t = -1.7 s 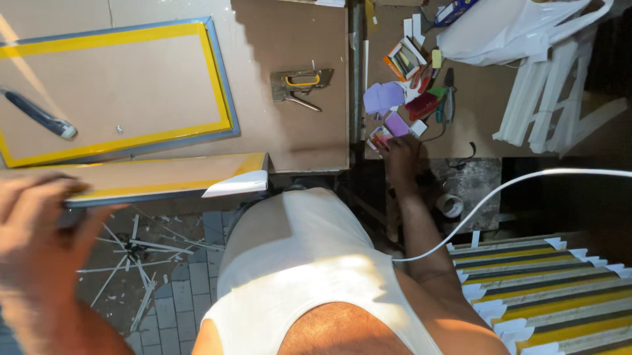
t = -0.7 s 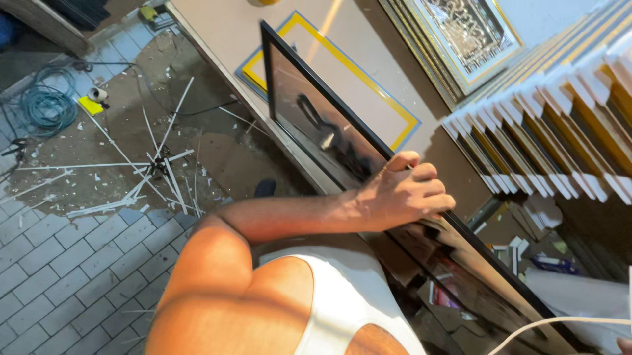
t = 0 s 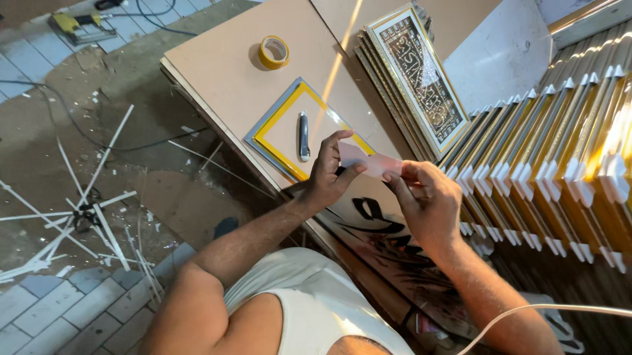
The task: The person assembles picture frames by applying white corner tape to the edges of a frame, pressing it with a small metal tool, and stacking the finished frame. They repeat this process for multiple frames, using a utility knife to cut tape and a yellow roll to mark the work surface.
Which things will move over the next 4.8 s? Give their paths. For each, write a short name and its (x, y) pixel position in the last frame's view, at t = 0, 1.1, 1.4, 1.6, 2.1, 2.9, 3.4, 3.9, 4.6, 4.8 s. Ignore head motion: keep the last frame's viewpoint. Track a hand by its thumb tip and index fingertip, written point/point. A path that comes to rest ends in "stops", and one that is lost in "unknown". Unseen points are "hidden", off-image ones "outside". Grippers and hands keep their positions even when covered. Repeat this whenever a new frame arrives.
large black picture frame: (405, 247) (406, 256) (408, 268) (402, 265) (393, 275) (416, 259) (505, 271) (511, 193) (398, 241) (436, 262)
metal staple gun: (411, 252) (411, 252) (414, 251) (412, 247) (355, 257) (379, 201) stops
white card corner protector: (370, 164) (336, 238) (328, 250) (334, 250) (333, 248) (369, 196) (528, 95) hidden hidden hidden
left hand: (365, 171)/(350, 132) (328, 227)/(332, 223) (327, 239)/(328, 233) (330, 242)/(330, 234) (323, 238)/(324, 231) (358, 190)/(360, 179) (336, 220)/(327, 220) unknown
right hand: (390, 176)/(398, 167) (418, 200)/(430, 197) (410, 259)/(419, 245) (409, 247)/(413, 241) (348, 231)/(366, 249) (419, 249)/(411, 231) (548, 294)/(559, 293) (538, 328)/(548, 321) (453, 302)/(459, 309) (449, 294)/(456, 302)

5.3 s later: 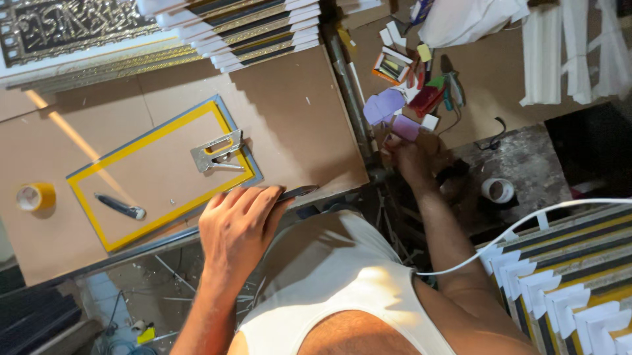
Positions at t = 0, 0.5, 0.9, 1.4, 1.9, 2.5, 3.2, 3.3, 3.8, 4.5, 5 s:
large black picture frame: (148, 247) (98, 264) (88, 254) (89, 274) (146, 261) (163, 244) (177, 232) (178, 235) (162, 242) (147, 273) (81, 312)
metal staple gun: (218, 153) (218, 153) (218, 153) (218, 153) (226, 166) (317, 190) (304, 111) (304, 111) (304, 111) (304, 111) hidden
white card corner protector: hidden (304, 163) (274, 168) (285, 207) (283, 217) (295, 218) (289, 213) (294, 214) (313, 182) hidden hidden
white card corner protector: hidden hidden hidden hidden hidden hidden hidden hidden hidden (287, 116) (5, 304)
left hand: (290, 201)/(276, 190) (283, 195)/(260, 168) (272, 183)/(262, 171) (286, 213)/(276, 209) (284, 222)/(271, 216) (297, 223)/(281, 217) (272, 230)/(247, 222) (222, 249)/(194, 244) (122, 276)/(94, 276) (115, 262)/(94, 265) (56, 295)/(4, 296)
right hand: (387, 148)/(387, 147) (322, 169)/(329, 162) (304, 176)/(309, 168) (256, 205)/(249, 202) (227, 174)/(229, 168) (310, 174)/(307, 180) (351, 138)/(353, 116) (376, 144)/(381, 125) (407, 139)/(408, 136) (320, 138)/(315, 136) outside

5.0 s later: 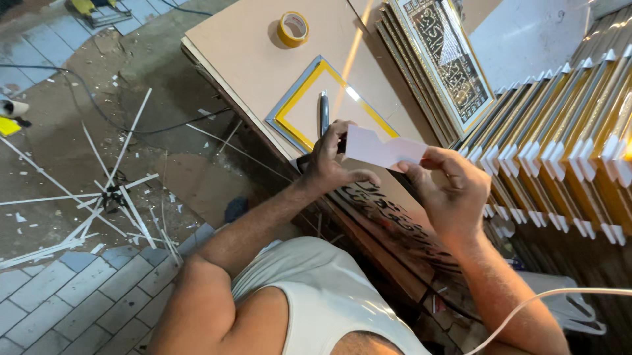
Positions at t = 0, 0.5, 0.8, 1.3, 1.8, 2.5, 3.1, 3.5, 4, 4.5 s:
large black picture frame: (405, 222) (383, 196) (390, 199) (419, 228) (406, 229) (394, 242) (405, 233) (436, 275) (516, 313) outside
metal staple gun: hidden hidden hidden hidden (437, 230) (351, 235) (384, 207) (408, 225) (412, 234) (412, 234)
white card corner protector: (383, 150) (376, 142) (378, 160) (329, 215) (323, 227) (320, 225) (320, 227) (305, 207) hidden hidden
left hand: (375, 175)/(356, 127) (366, 153)/(355, 130) (364, 166)/(358, 149) (326, 206)/(327, 198) (321, 218)/(322, 210) (314, 210)/(314, 209) (314, 210)/(315, 206) (312, 197)/(310, 193) (379, 140)/(378, 134) (440, 231)/(447, 222)
right hand: (410, 165)/(424, 157) (387, 162)/(403, 157) (376, 157)/(382, 159) (417, 176)/(421, 174) (424, 223)/(450, 217) (355, 205)/(368, 227) (384, 189)/(391, 204) (410, 230)/(420, 221) (504, 309)/(521, 311) outside

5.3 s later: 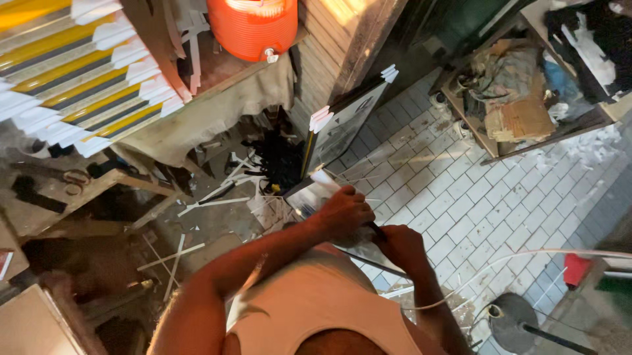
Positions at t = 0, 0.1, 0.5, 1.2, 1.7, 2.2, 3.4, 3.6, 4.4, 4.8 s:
large black picture frame: (346, 227) (351, 213) (374, 174) (362, 117) (352, 112) (335, 119) hidden hidden hidden hidden
white card corner protector: (356, 137) (367, 131) (399, 116) (406, 80) hidden hidden hidden hidden hidden hidden
white card corner protector: (323, 179) (340, 158) (392, 220) (338, 136) hidden hidden hidden hidden hidden hidden
left hand: (369, 221)/(372, 218) (367, 203)/(380, 184) (211, 172)/(199, 166) (237, 268)/(235, 273) (245, 272)/(240, 275) (239, 314)/(232, 316) outside outside outside outside
right hand: (370, 238)/(378, 237) (376, 219)/(384, 224) (387, 168)/(395, 175) (355, 107)/(356, 106) (340, 106)/(341, 114) (296, 125)/(301, 143) outside outside (56, 292)/(67, 300) outside/(24, 345)

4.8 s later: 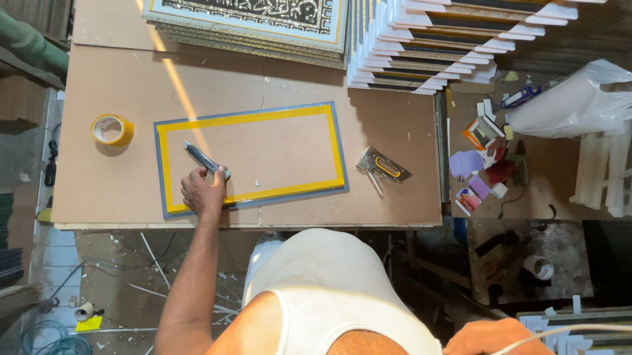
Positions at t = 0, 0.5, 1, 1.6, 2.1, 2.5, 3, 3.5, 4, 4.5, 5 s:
small grey picture frame with yellow-taped back: (252, 160) (249, 158) (249, 158) (249, 159) (234, 178) (247, 194) (261, 193) (255, 179) (262, 176) (249, 198) (248, 214)
utility knife: (205, 160) (215, 145) (219, 103) (207, 104) stops
white card corner protector: hidden hidden hidden hidden hidden hidden (470, 155) (371, 143) (371, 142) (378, 171) (348, 198)
left hand: (224, 168)/(203, 168) (235, 159)/(210, 152) (220, 107)/(203, 88) (271, 206)/(260, 173) (252, 202)/(263, 185) (281, 196)/(283, 181) (376, 177)/(379, 163) (372, 151)/(368, 131) (371, 148)/(369, 138) (369, 182)/(372, 166) (283, 238)/(284, 217)
right hand: outside (420, 354)/(412, 341) (410, 295)/(413, 273) (323, 181)/(351, 166) (359, 183)/(358, 187) (459, 165)/(472, 161) (477, 151)/(478, 148) (375, 150)/(381, 147) (374, 149)/(384, 143) (368, 179)/(378, 167) (355, 202)/(354, 200)

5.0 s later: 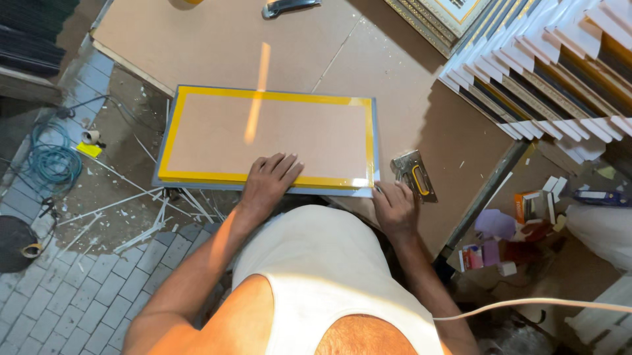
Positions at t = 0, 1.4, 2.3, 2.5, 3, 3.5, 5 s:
small grey picture frame with yellow-taped back: (269, 140) (263, 141) (267, 144) (232, 152) (350, 192) (350, 164) (295, 245)
metal staple gun: (414, 177) (383, 190) (422, 189) (422, 189) (422, 189) (422, 189) hidden
white card corner protector: (369, 184) (375, 176) (377, 161) (394, 168) (481, 203) (491, 214) hidden
white card corner protector: hidden hidden hidden hidden hidden (522, 230) (483, 310)
left hand: (286, 182)/(299, 163) (369, 184)/(374, 169) (183, 153)/(159, 131) (149, 199)/(149, 187) (360, 235)/(366, 224) (395, 202)/(372, 200) (452, 314)/(464, 308)
right hand: (373, 192)/(374, 190) (372, 189)/(387, 198) (350, 187)/(353, 168) (360, 178)/(361, 156) (465, 210)/(494, 208) (504, 223)/(504, 216) (449, 319)/(469, 281)

